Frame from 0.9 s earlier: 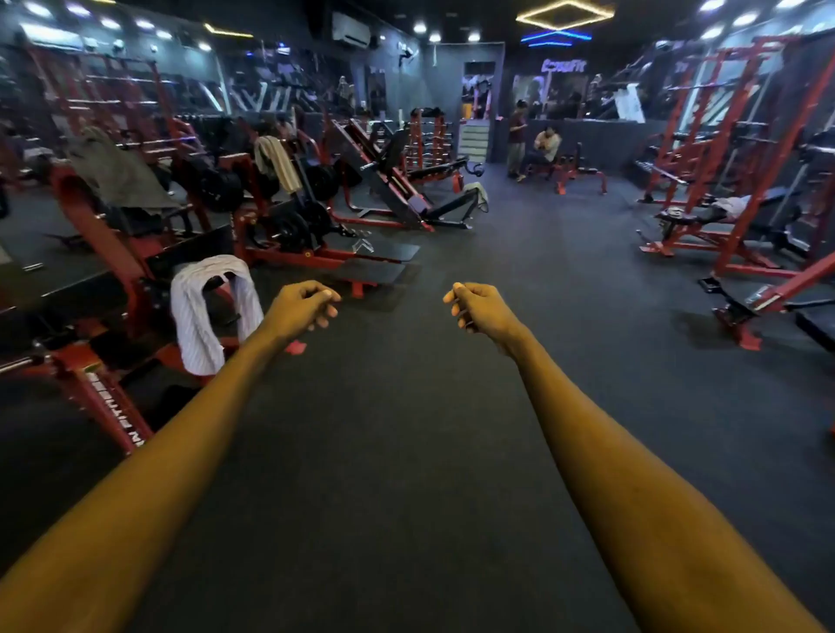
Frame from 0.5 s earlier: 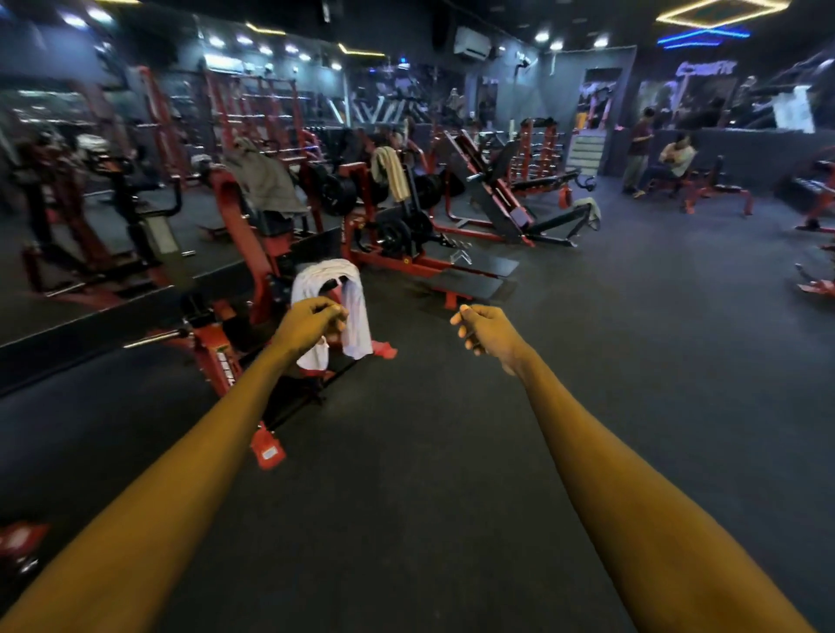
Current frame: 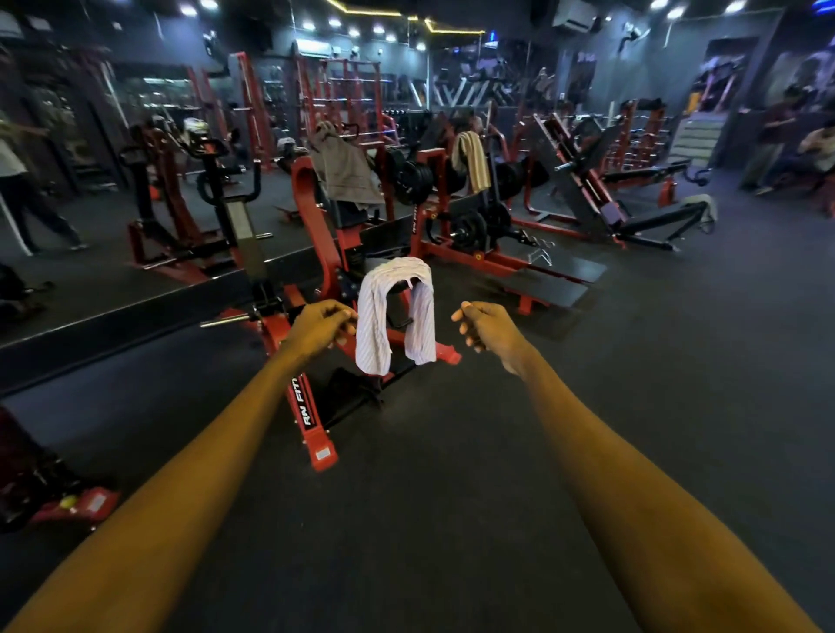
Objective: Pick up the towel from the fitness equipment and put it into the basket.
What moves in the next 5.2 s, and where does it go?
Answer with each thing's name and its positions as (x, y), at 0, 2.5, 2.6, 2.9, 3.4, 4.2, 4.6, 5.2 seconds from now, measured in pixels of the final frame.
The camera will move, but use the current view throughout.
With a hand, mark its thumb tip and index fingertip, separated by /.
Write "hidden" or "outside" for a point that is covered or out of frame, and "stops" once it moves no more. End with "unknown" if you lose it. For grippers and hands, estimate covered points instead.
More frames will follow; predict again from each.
lilac and white striped towel: (389, 307) hidden (382, 277) (392, 266) (401, 270) (460, 250) (539, 251) (644, 291)
gray-brown towel: (346, 170) (346, 170) (346, 170) hidden hidden (431, 220) (520, 213) (624, 237)
left hand: (343, 311)/(354, 317) (365, 165)/(359, 158) (367, 168)/(356, 148) unknown

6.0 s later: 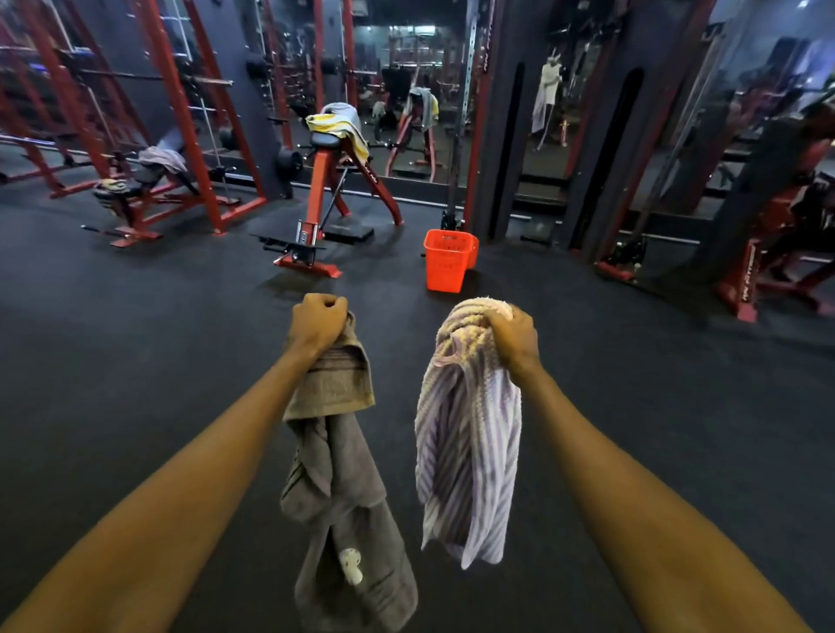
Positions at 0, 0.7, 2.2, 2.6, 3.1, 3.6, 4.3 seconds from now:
lilac and white striped towel: (470, 428) (437, 260) (456, 168) (457, 155) (454, 156) (455, 202) (457, 200)
gray-brown towel: (339, 457) (368, 246) (426, 163) (436, 148) (440, 145) (452, 161) (458, 197)
left hand: (339, 298)/(335, 319) (382, 190)/(379, 205) (433, 132)/(433, 141) (439, 123)/(438, 132) (443, 125)/(443, 132) (453, 151)/(453, 156) (452, 190)/(452, 194)
right hand: (483, 309)/(480, 306) (463, 214)/(463, 213) (465, 149)/(465, 151) (464, 141)/(463, 142) (457, 150)/(457, 151) (453, 204)/(453, 208) (462, 200)/(461, 203)

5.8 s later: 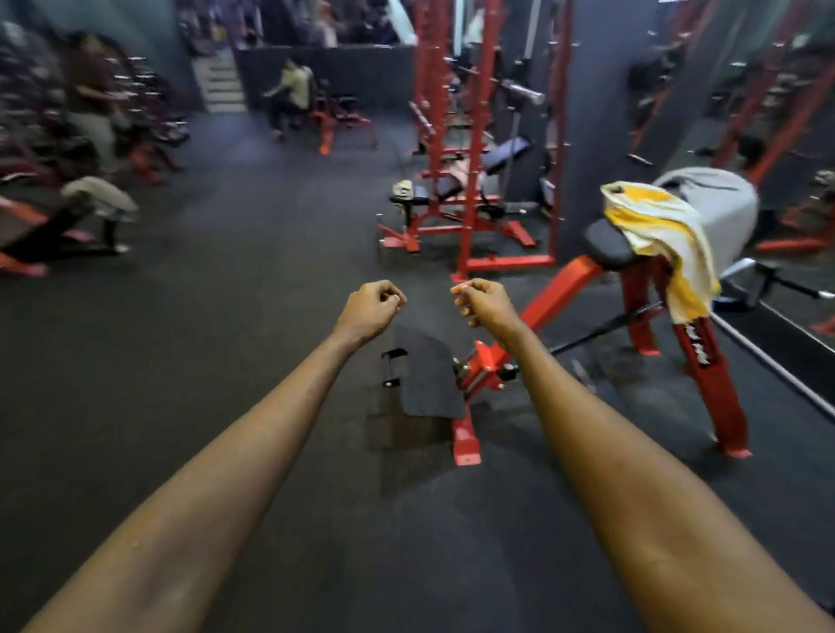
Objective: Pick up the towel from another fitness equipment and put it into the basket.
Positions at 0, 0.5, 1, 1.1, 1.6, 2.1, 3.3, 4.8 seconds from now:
left hand: (383, 303)/(396, 308) (74, 313)/(98, 312) outside outside outside outside outside outside
right hand: (454, 294)/(446, 296) (200, 270)/(194, 277) outside outside outside outside outside outside

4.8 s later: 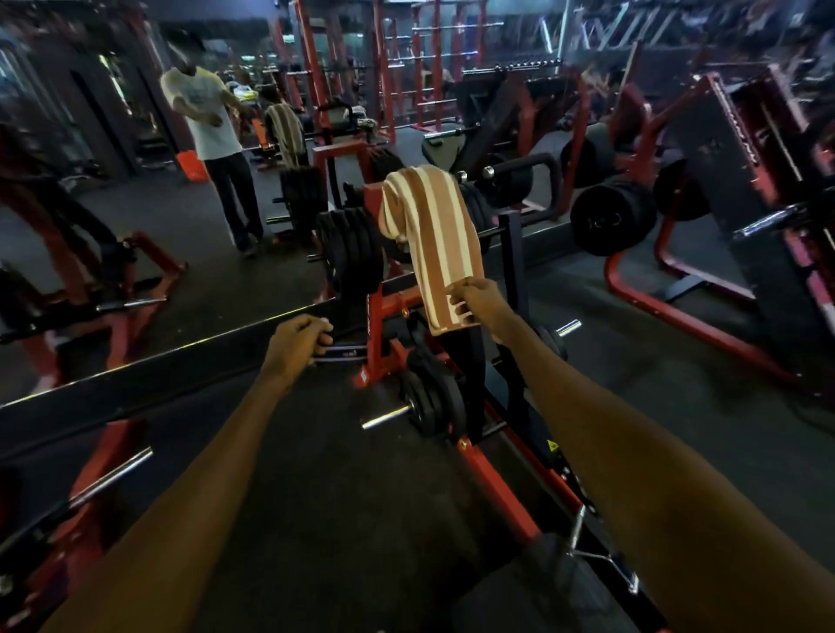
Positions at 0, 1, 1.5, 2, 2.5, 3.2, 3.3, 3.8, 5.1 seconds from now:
orange and cream striped towel: (432, 241) (431, 240) (430, 224) (432, 222) (524, 268) outside outside outside hidden
left hand: (323, 319)/(331, 327) (347, 207)/(352, 212) (370, 185)/(373, 192) (379, 194)/(384, 203) (445, 232)/(450, 242) outside outside outside outside
right hand: (453, 294)/(447, 297) (424, 185)/(457, 195) (422, 173)/(432, 174) (441, 171)/(446, 176) (574, 204)/(576, 209) outside unknown

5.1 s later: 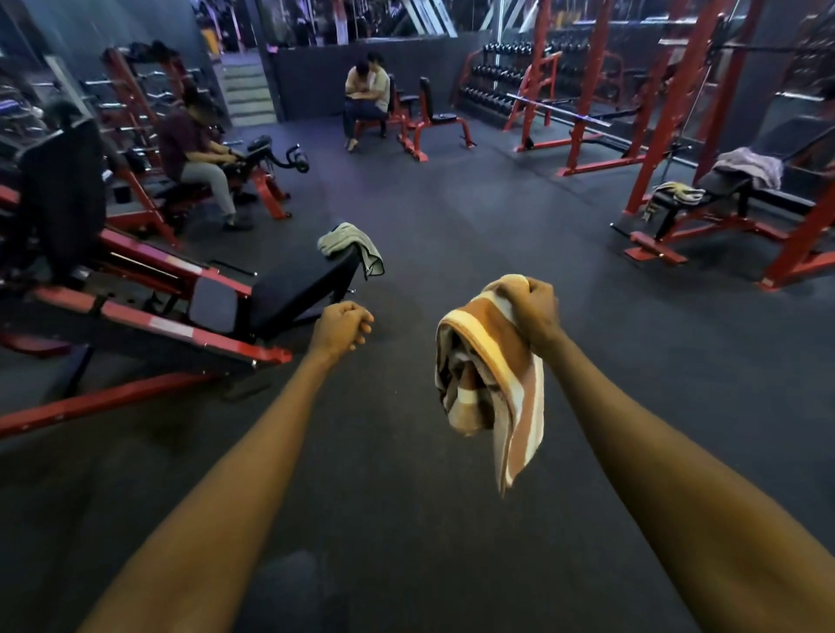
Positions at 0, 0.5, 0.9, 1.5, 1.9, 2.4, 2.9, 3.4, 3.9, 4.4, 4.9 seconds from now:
orange and cream striped towel: (492, 372) (468, 278) (433, 238) (395, 201) (393, 190) (388, 194) (394, 209) (415, 188) (472, 166) (531, 172) (589, 186)
pale green towel with black trim: (352, 245) (352, 245) (352, 245) (352, 245) (352, 245) (350, 248) (351, 271) (393, 234) (465, 194) (535, 193) (600, 201)
left hand: (361, 319)/(370, 323) (371, 247)/(378, 248) (353, 213)/(358, 213) (339, 185)/(342, 187) (343, 178)/(345, 181) (355, 203)/(345, 204) (359, 234)/(346, 228) (392, 183)/(386, 187) (452, 148)/(460, 146) (522, 143)/(532, 142) (606, 138)/(604, 148)
right hand: (503, 289)/(491, 293) (466, 220)/(459, 225) (425, 195)/(422, 200) (395, 166)/(395, 173) (393, 163)/(394, 168) (393, 178)/(393, 180) (404, 195)/(405, 199) (430, 171)/(430, 176) (493, 147)/(490, 148) (559, 147)/(556, 151) (628, 153)/(630, 167)

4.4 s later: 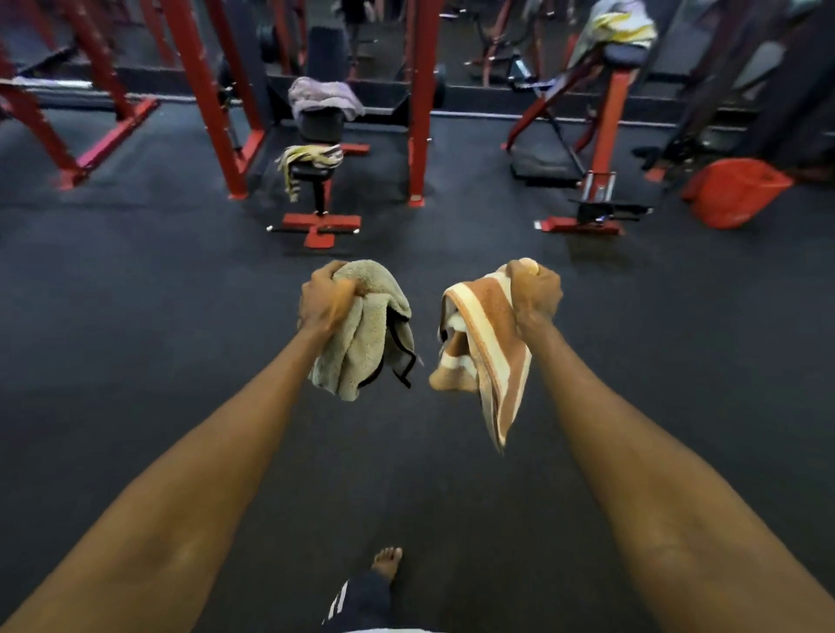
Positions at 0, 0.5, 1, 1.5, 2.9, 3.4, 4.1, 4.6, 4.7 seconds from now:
orange and cream striped towel: (487, 346) (609, 299) (734, 260) (779, 218) outside outside outside outside (834, 107)
pale green towel with black trim: (364, 326) (492, 272) (611, 243) (677, 185) (777, 139) (782, 137) (784, 130) (770, 121) (766, 122)
left hand: (351, 289)/(360, 268) (532, 196)/(519, 210) (674, 171)/(658, 186) (737, 114)/(718, 131) (830, 82)/(817, 91) outside/(824, 94) (833, 78)/(821, 86) (818, 71)/(806, 80) (814, 72)/(801, 81)
right hand: (513, 266)/(505, 275) (673, 224)/(667, 241) (805, 203)/(797, 210) outside outside outside outside outside outside

